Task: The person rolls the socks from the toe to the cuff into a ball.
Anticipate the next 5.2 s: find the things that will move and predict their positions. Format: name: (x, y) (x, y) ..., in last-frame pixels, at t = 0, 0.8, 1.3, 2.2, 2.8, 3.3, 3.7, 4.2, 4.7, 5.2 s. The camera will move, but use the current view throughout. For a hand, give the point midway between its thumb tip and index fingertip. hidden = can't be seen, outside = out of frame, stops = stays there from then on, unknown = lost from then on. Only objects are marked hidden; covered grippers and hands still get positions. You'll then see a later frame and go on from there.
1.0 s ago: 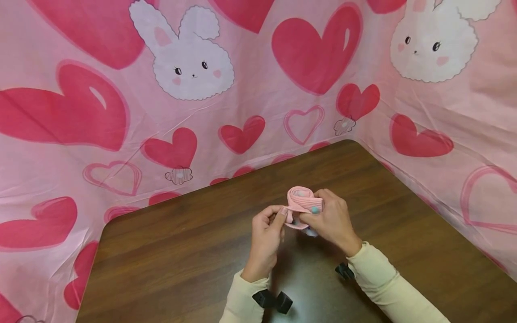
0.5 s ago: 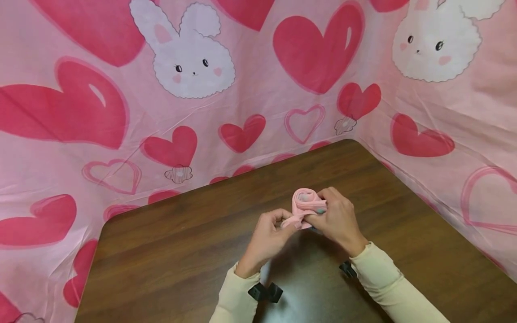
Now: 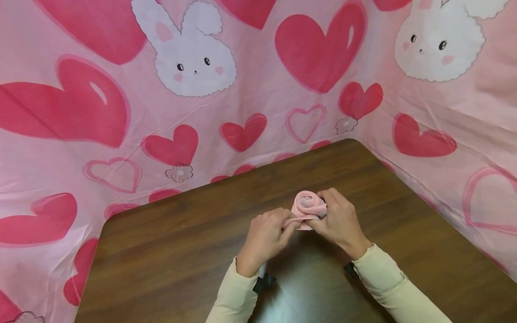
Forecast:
pink patterned pair of socks: (307, 209) (303, 225) (303, 236) (296, 238) (298, 224) (305, 224) (308, 223) (311, 227) (311, 229) (310, 222)
left hand: (299, 224) (292, 213) (300, 221) (289, 213) (280, 222) (292, 233) (292, 222) (291, 219) (296, 211) (302, 216)
right hand: (311, 212) (308, 225) (305, 237) (294, 234) (302, 228) (308, 227) (313, 221) (321, 222) (323, 225) (319, 216)

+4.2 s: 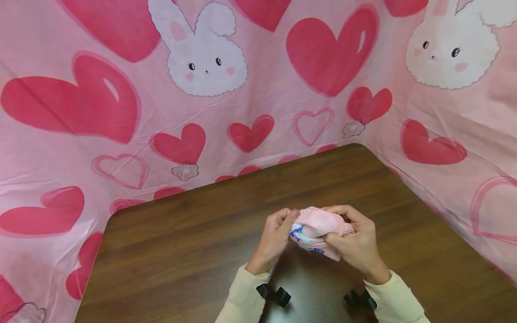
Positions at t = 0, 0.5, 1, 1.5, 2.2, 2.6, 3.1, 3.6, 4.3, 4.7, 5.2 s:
pink patterned pair of socks: (318, 231) (318, 233) (317, 225) (313, 209) (308, 223) (304, 225) (302, 226) (301, 225) (285, 210) (297, 214) (290, 211)
left hand: (298, 221) (304, 214) (309, 219) (309, 223) (301, 213) (300, 220) (297, 220) (299, 217) (284, 203) (291, 209) (285, 210)
right hand: (329, 225) (331, 228) (328, 220) (320, 205) (315, 212) (316, 212) (317, 214) (316, 211) (315, 213) (318, 203) (306, 217)

